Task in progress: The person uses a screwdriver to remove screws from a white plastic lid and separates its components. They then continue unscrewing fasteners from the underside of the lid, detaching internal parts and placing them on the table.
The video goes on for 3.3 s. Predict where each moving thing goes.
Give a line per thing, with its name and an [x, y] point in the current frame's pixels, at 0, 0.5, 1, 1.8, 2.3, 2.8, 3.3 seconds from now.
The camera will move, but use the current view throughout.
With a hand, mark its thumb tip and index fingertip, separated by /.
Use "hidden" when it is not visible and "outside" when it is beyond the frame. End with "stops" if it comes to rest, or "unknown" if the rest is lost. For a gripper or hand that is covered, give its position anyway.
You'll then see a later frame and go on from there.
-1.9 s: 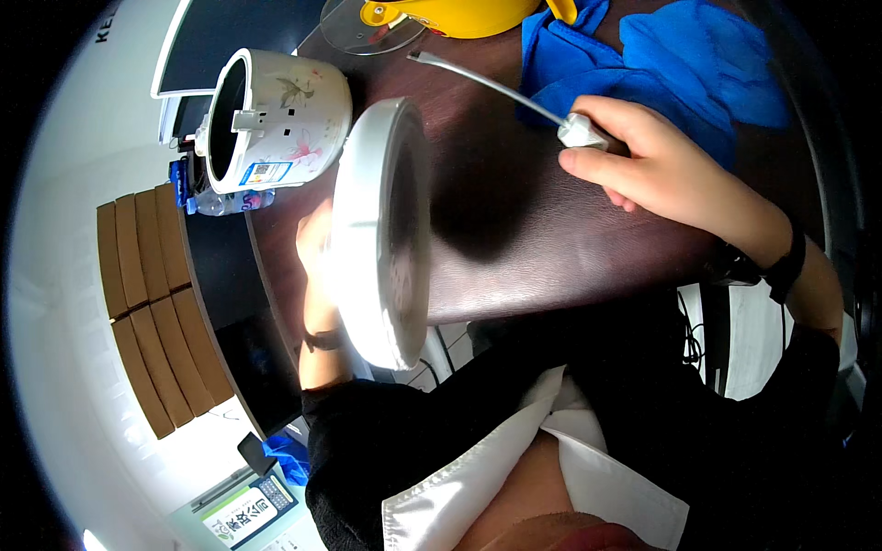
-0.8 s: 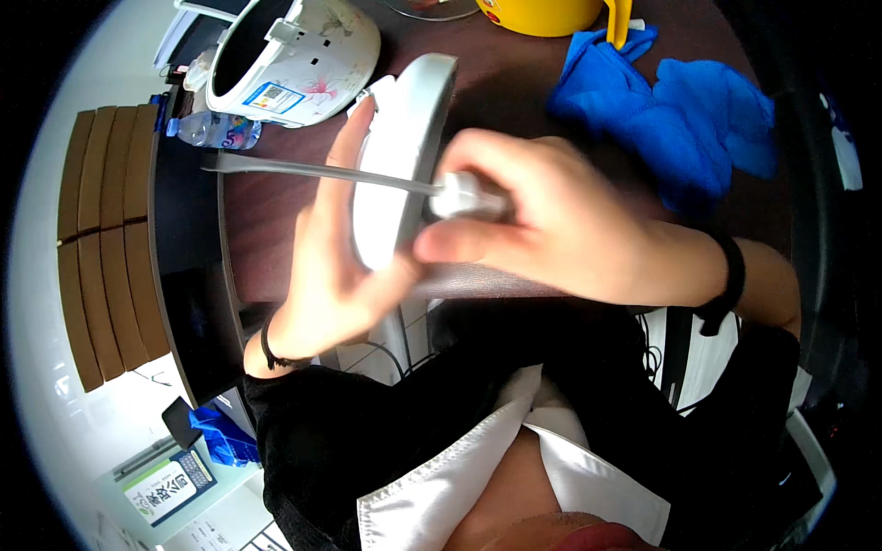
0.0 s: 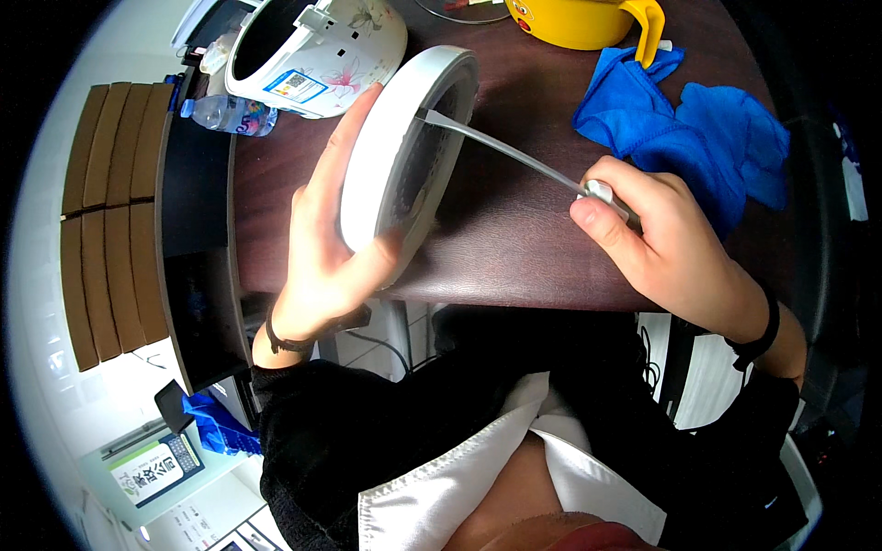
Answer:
white plastic rice cooker lid: [394, 157] [410, 154] [436, 168] [503, 170] [534, 180] [556, 205] [507, 178]
screwdriver with grey and white handle: [576, 189] [587, 192] [608, 195] [687, 147] [698, 161] [709, 190] [653, 209]
left hand: [400, 228]/[370, 90] [407, 239]/[383, 92] [423, 253]/[412, 100] [514, 255]/[500, 113] [524, 253]/[543, 122] [543, 276]/[578, 163] [496, 249]/[508, 117]
right hand: [575, 214]/[601, 220] [583, 216]/[616, 216] [598, 214]/[635, 216] [696, 152]/[721, 137] [716, 150]/[742, 144] [716, 207]/[749, 204] [648, 236]/[678, 222]

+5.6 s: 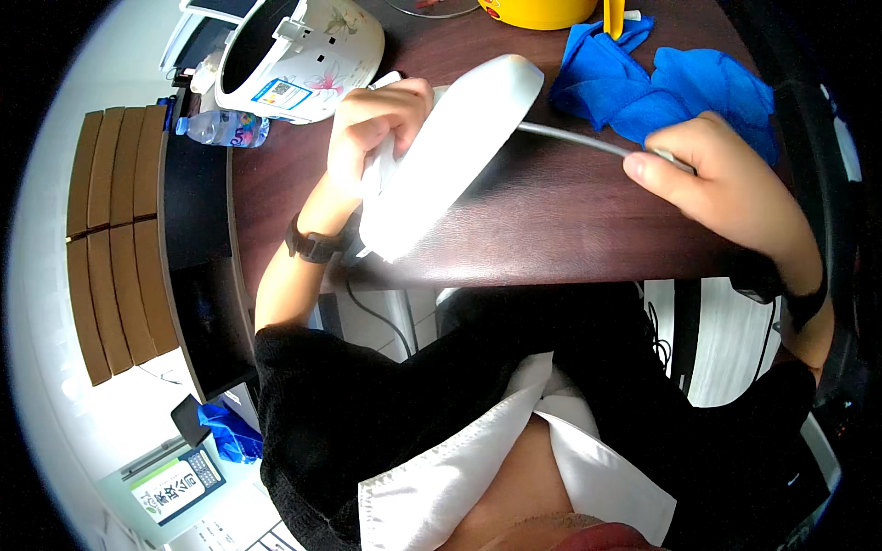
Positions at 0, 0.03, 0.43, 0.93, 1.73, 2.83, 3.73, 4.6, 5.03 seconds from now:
white plastic rice cooker lid: [444, 154] [440, 155] [363, 139] [382, 145] [386, 154] [445, 175] [459, 139] [432, 104] [400, 86]
screwdriver with grey and white handle: [634, 156] [636, 146] [659, 121] [594, 128] [607, 132] [605, 118] [639, 92] [603, 116] [603, 103]
round dimpled metal inner lid plate: hidden hidden [393, 147] [407, 166] [411, 173] hidden [513, 170] stops
left hand: [388, 135]/[387, 143] [387, 132]/[387, 143] [332, 135]/[376, 126] [325, 128]/[386, 125] [367, 155]/[363, 120] [413, 154]/[431, 145] [421, 87]/[407, 105] [404, 77]/[425, 79] [355, 30]/[408, 36]
right hand: [640, 188]/[685, 197] [637, 169]/[683, 174] [651, 143]/[702, 175] [593, 140]/[646, 160] [602, 141]/[650, 161] [579, 138]/[648, 130] [626, 110]/[678, 105] [589, 114]/[645, 128] [595, 104]/[648, 114]

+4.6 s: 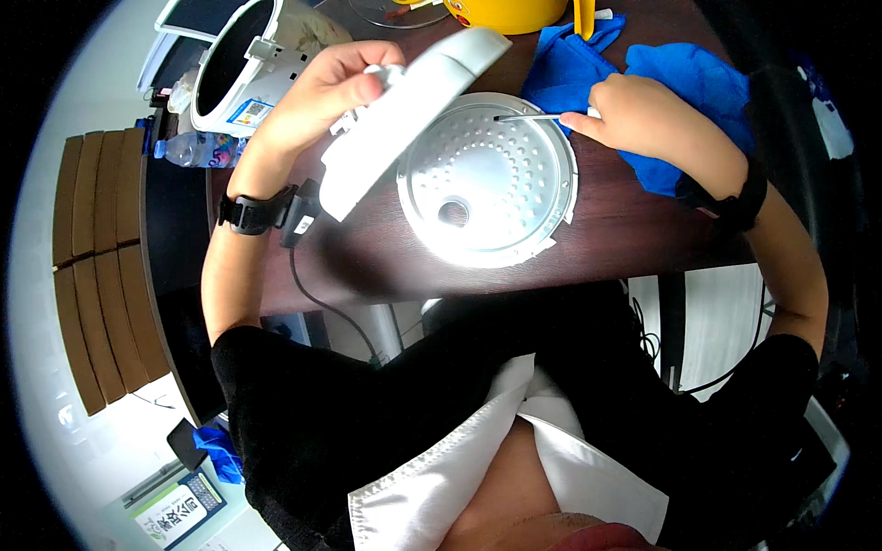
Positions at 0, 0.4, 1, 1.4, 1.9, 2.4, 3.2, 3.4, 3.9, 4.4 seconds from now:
white plastic rice cooker lid: [407, 117] [375, 99] [304, 149] [363, 151] [384, 161] [281, 213] [265, 228] stops
screwdriver with grey and white handle: [579, 117] [577, 104] [582, 93] hidden hidden hidden [494, 119] [522, 108] [526, 100] [452, 117]
round dimpled metal inner lid plate: [487, 179] [487, 179] [487, 179] [487, 179] [454, 59] [442, 158] [398, 202] [398, 202] [410, 198] [402, 201]
left hand: [378, 93]/[399, 91] [328, 46]/[382, 48] [263, 148]/[306, 117] [363, 177]/[345, 141] [403, 226]/[356, 191] [290, 235]/[270, 226] [254, 213]/[244, 202] [300, 206]/[284, 178] [386, 214]/[353, 155] [357, 172]/[346, 163]
right hand: [564, 116]/[621, 126] [570, 106]/[623, 112] [549, 69]/[565, 61] [467, 72]/[459, 72] [480, 69]/[474, 65] [501, 96]/[499, 106] [484, 144]/[500, 119] [520, 132]/[533, 94] [534, 127]/[546, 126] [472, 137]/[469, 145]

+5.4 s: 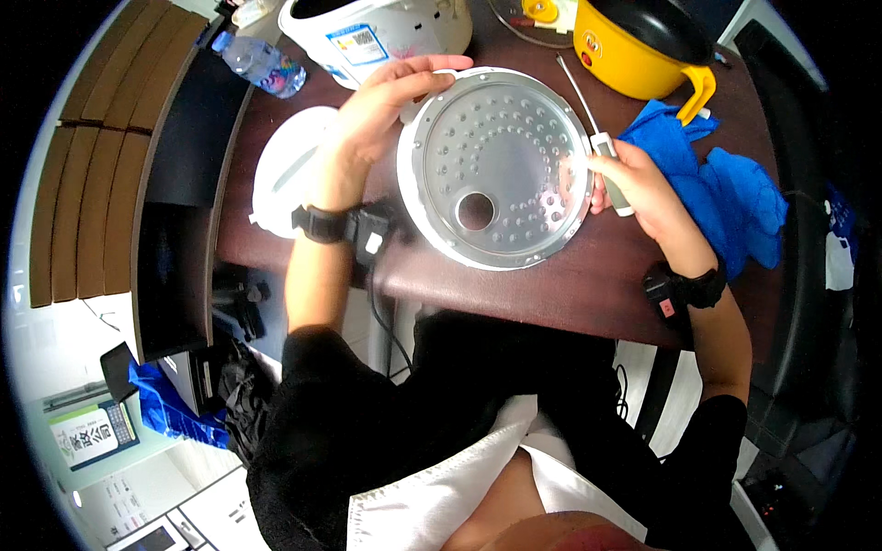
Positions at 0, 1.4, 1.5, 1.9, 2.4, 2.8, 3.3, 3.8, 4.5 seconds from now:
white plastic rice cooker lid: [300, 168] [300, 168] [300, 168] [300, 168] [307, 177] [286, 178] [435, 110] [448, 135] [434, 136]
screwdriver with grey and white handle: [601, 141] [666, 199] [705, 212] [845, 283] [796, 166] [787, 170] [801, 195] [632, 125] [582, 158]
round dimpled metal inner lid plate: [496, 168] [555, 204] [590, 215] [780, 216] [746, 129] [735, 131] stops
left hand: [447, 82]/[467, 70] [513, 137]/[522, 132] [525, 147]/[541, 153] [394, 150]/[394, 116] [310, 156]/[298, 161] [259, 165]/[268, 141] [389, 158]/[438, 96] [416, 131]/[465, 93] [434, 128]/[473, 91]
right hand: [589, 156]/[587, 167] [646, 223]/[648, 223] [680, 244]/[681, 238] [829, 276]/[824, 276] [784, 157]/[782, 165] [776, 160]/[772, 176] [788, 204]/[788, 206] [649, 139]/[629, 158] [612, 146]/[581, 197]

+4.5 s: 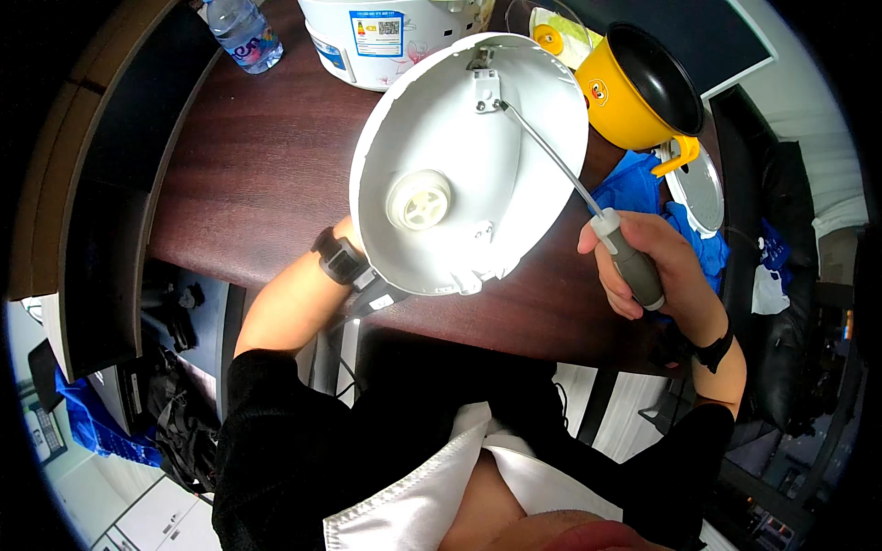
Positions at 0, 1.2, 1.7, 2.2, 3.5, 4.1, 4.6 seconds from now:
white plastic rice cooker lid: [466, 165] [469, 131] [520, 172] [524, 110] [597, 144] [568, 138] [562, 127]
screwdriver with grey and white handle: [601, 218] [585, 183] [577, 187] [601, 138] [600, 241] [597, 230] [577, 229]
left hand: [470, 157]/[500, 122] [376, 80]/[417, 63] [438, 127]/[486, 73] [447, 89]/[486, 31] [583, 170]/[596, 68] [474, 145]/[530, 90] [478, 143]/[517, 78]
right hand: [630, 214]/[588, 250] [588, 189]/[569, 208] [576, 200]/[572, 218] [598, 155]/[588, 163] [605, 248]/[591, 271] [601, 240]/[588, 259] [577, 240]/[578, 265]

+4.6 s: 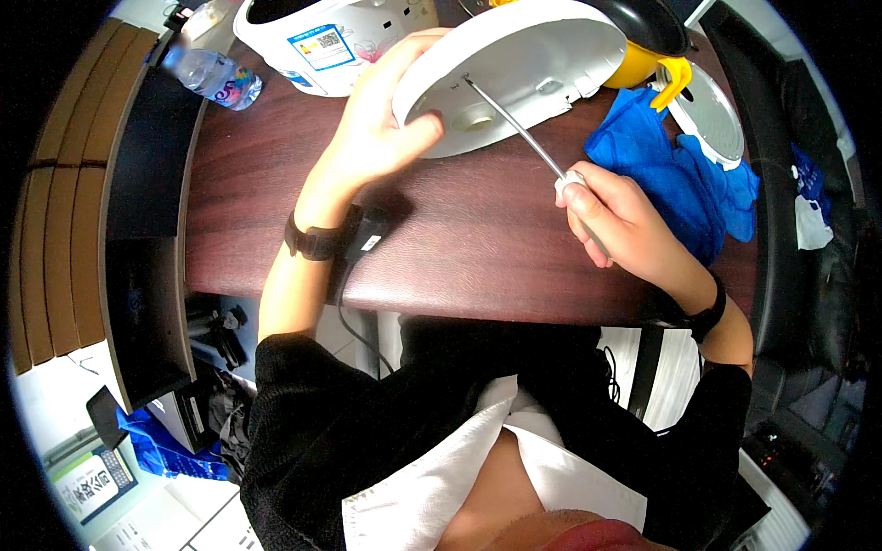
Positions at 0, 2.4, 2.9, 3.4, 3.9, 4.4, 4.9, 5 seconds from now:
white plastic rice cooker lid: [507, 77] [498, 90] [499, 88] [497, 89] [495, 86] [489, 84] [495, 87] [498, 83]
screwdriver with grey and white handle: [565, 179] [564, 124] [574, 105] [574, 102] [565, 107] [540, 135] [570, 77] [562, 98]
left hand: [434, 119]/[452, 45] [445, 133]/[451, 48] [445, 133]/[453, 46] [449, 133]/[455, 48] [449, 132]/[459, 47] [445, 128]/[453, 47] [451, 133]/[461, 53] [454, 134]/[464, 54]
right hand: [566, 190]/[577, 217] [564, 130]/[593, 156] [577, 115]/[588, 112] [577, 112]/[601, 114] [562, 118]/[582, 137] [539, 130]/[565, 177] [571, 88]/[597, 91] [562, 102]/[576, 117]

